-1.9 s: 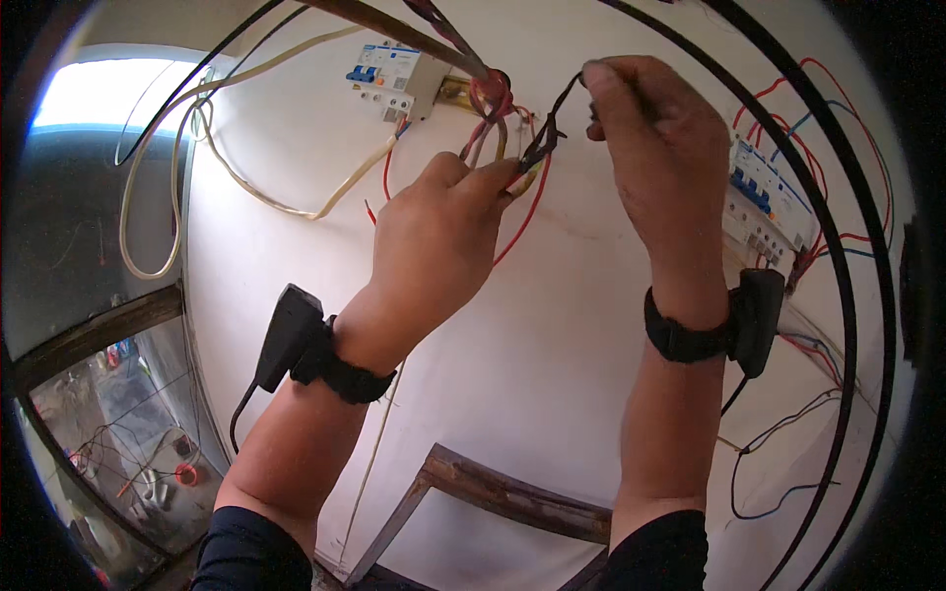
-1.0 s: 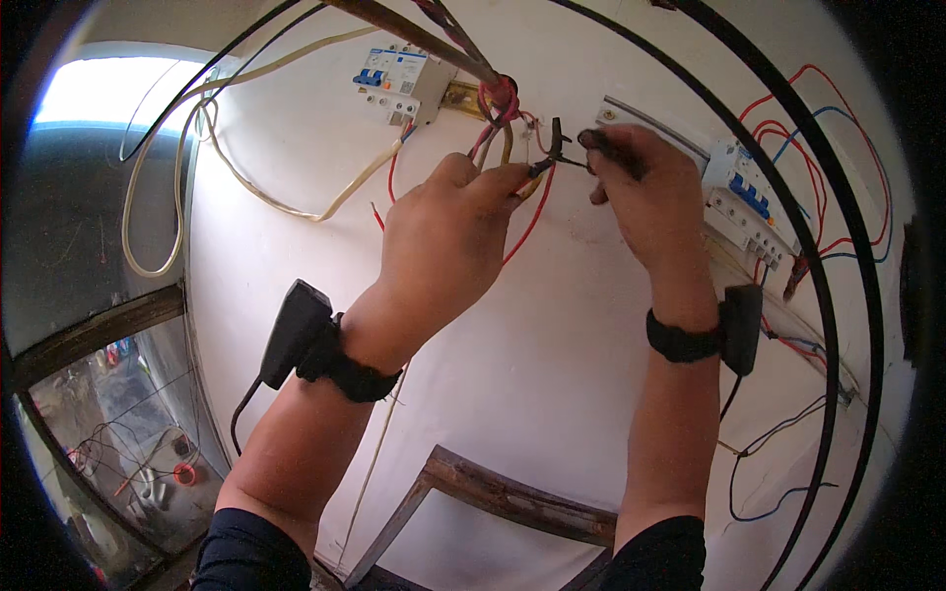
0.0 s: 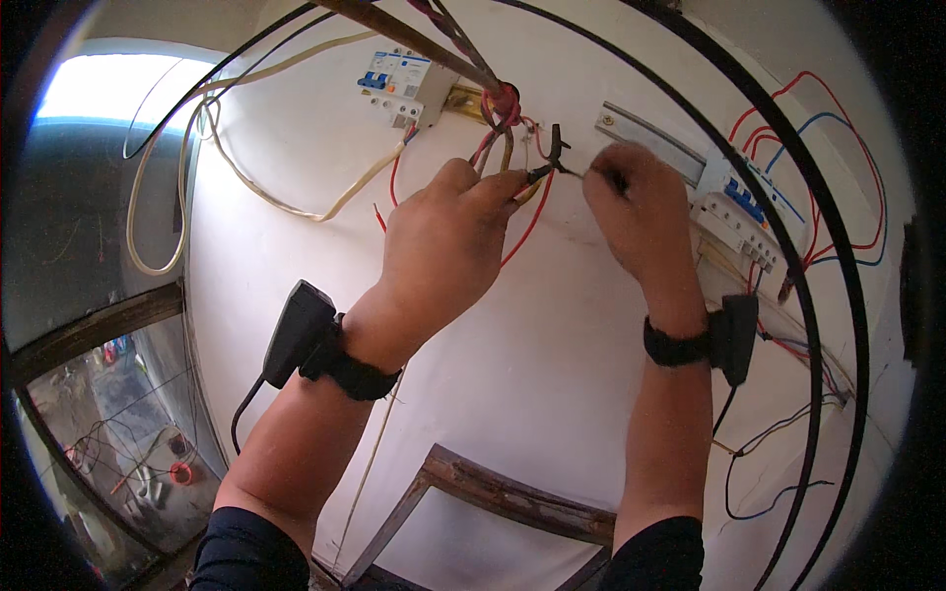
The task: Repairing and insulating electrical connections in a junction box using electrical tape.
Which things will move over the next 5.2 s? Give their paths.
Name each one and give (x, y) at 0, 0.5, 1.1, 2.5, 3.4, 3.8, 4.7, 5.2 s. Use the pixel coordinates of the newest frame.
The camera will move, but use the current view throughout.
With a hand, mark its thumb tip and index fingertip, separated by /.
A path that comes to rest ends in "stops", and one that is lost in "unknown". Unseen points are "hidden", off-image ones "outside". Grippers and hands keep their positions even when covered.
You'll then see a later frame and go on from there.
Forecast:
black electrical tape strip: (585, 176) (590, 116) (604, 145) (580, 177) (573, 200) (574, 185) (571, 231) (604, 186)
right hand: (595, 174)/(603, 174) (591, 122)/(602, 120) (593, 195)/(610, 159) (588, 162)/(588, 158) (563, 217)/(570, 198) (574, 191)/(585, 180) (573, 237)/(580, 226) (602, 198)/(612, 190)

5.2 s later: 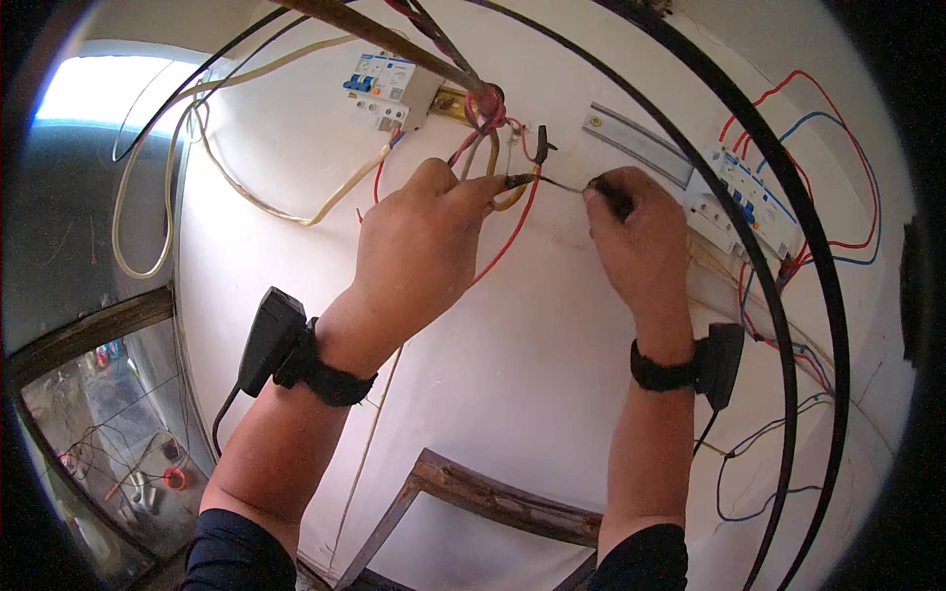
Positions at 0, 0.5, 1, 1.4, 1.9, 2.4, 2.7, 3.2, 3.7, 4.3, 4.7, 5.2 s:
black electrical tape strip: (594, 186) (550, 178) (548, 189) (549, 198) (556, 214) (569, 96) (585, 214) (597, 111) (567, 216) (530, 209) (642, 51) (602, 207)
left hand: (473, 210)/(492, 190) (477, 210)/(498, 189) (475, 208)/(493, 185) (475, 211)/(500, 190) (474, 209)/(497, 188) (478, 208)/(495, 186) (468, 205)/(494, 185) (477, 208)/(492, 186) (469, 210)/(491, 191) (470, 213)/(496, 189) (472, 219)/(499, 196) (470, 233)/(490, 207)
right hand: (592, 198)/(602, 190) (563, 210)/(546, 155) (541, 194)/(542, 179) (550, 199)/(557, 191) (559, 219)/(563, 215) (568, 116)/(577, 108) (590, 225)/(596, 219) (602, 127)/(609, 119) (582, 226)/(586, 203) (532, 218)/(540, 209) (627, 73)/(636, 77) (598, 219)/(602, 221)

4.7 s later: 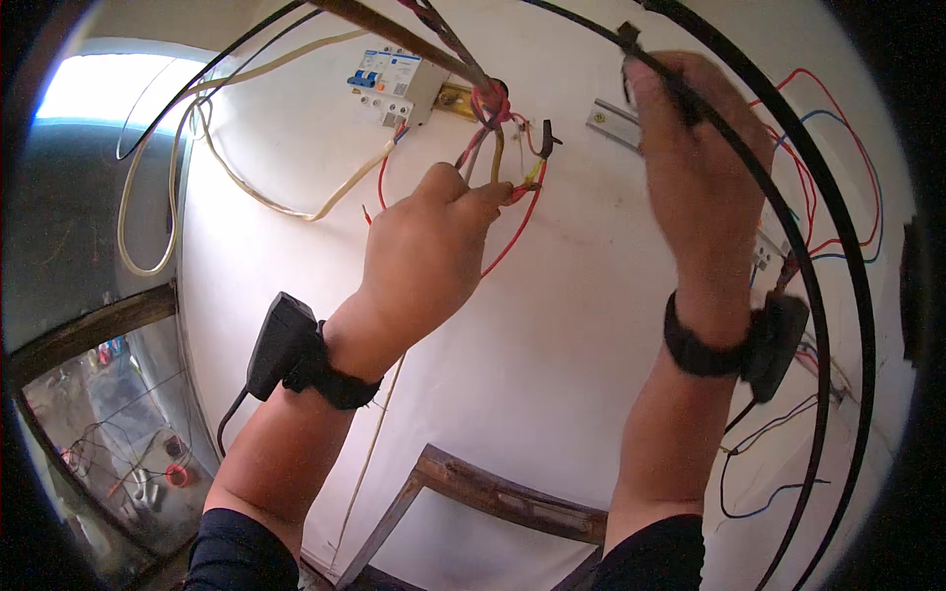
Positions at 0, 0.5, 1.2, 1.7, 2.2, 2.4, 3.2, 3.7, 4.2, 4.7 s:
black electrical tape strip: (639, 56) (599, 207) (459, 374) (422, 431) (402, 456) (395, 464) (392, 463) (399, 462) (385, 454) (383, 459)
left hand: (473, 219)/(499, 196) (471, 232)/(490, 206) (443, 378)/(458, 346) (414, 429)/(422, 416) (393, 452)/(397, 450) (388, 456)/(390, 460) (387, 465)/(381, 458) (388, 466)/(391, 465) (377, 457)/(371, 452) (376, 460)/(377, 452)
right hand: (624, 78)/(633, 81) (595, 219)/(599, 221) (459, 384)/(456, 377) (418, 441)/(426, 420) (396, 468)/(409, 458) (391, 469)/(405, 468) (400, 463)/(394, 455) stops

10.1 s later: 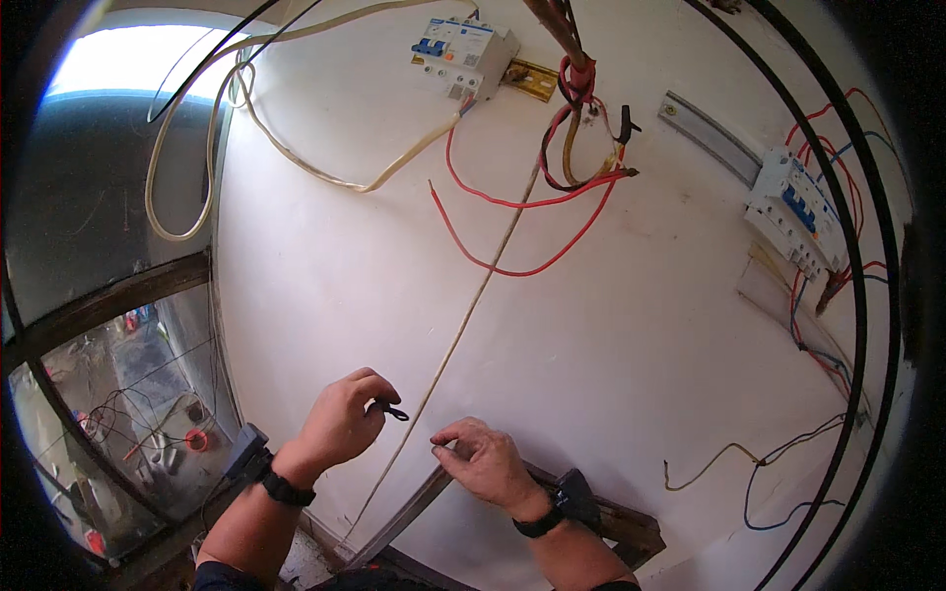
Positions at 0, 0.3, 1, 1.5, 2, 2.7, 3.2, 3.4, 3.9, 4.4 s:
spliced red wires: (609, 177) (609, 177) (609, 177) (609, 177) (588, 168) (583, 176) (582, 174) (581, 175) (585, 169) (587, 165)
yellow and red wires with black taped end: (619, 151) (619, 151) (619, 151) (619, 151) (619, 151) (619, 151) (619, 151) (619, 151) (638, 109) (633, 130)
left hand: (375, 409)/(390, 399) (376, 396)/(379, 390) (403, 344)/(409, 335) (541, 221)/(536, 190) (533, 204)/(524, 199) (533, 211)/(524, 205) (530, 211)/(521, 207) (532, 208)/(522, 204) (528, 206)/(516, 200) (528, 205)/(514, 198)
right hand: (436, 450)/(436, 440) (434, 450)/(434, 438) (436, 445)/(438, 435) (620, 238)/(628, 222) (627, 171)/(622, 156) (615, 173)/(608, 166) (623, 174)/(624, 162) (607, 172)/(606, 160) (634, 131)/(628, 141) (649, 141)/(623, 155)

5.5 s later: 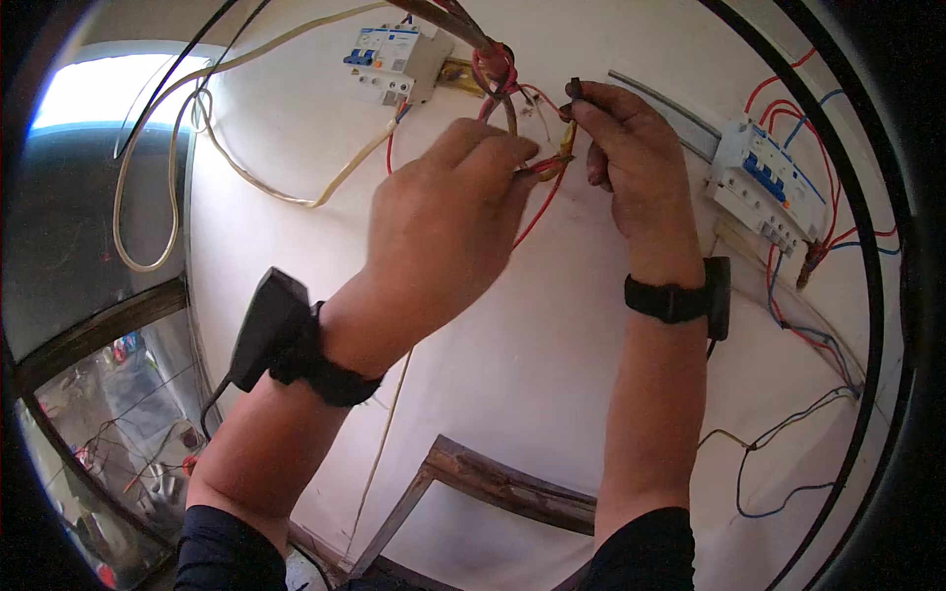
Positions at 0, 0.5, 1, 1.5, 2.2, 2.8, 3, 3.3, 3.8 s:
spliced red wires: (544, 165) (560, 166) (541, 169) (540, 171) (541, 175) (535, 180) (527, 180) (517, 176) (507, 166)
yellow and red wires with black taped end: (571, 130) (568, 134) (558, 137) (551, 144) (552, 150) (547, 152) (543, 152) (533, 150) (520, 149)
left hand: (525, 177)/(517, 157) (555, 176)/(532, 142) (542, 181)/(527, 145) (537, 187)/(520, 176) (528, 189)/(523, 175) (526, 198)/(517, 184) (523, 198)/(515, 179) (520, 187)/(504, 170) (515, 170)/(488, 174)
right hand: (577, 110)/(570, 96) (581, 99)/(570, 100) (579, 115)/(564, 84) (554, 116)/(549, 112) (554, 119)/(551, 107) (575, 117)/(547, 101) (567, 115)/(546, 113) (559, 111)/(549, 125) (561, 122)/(561, 141)

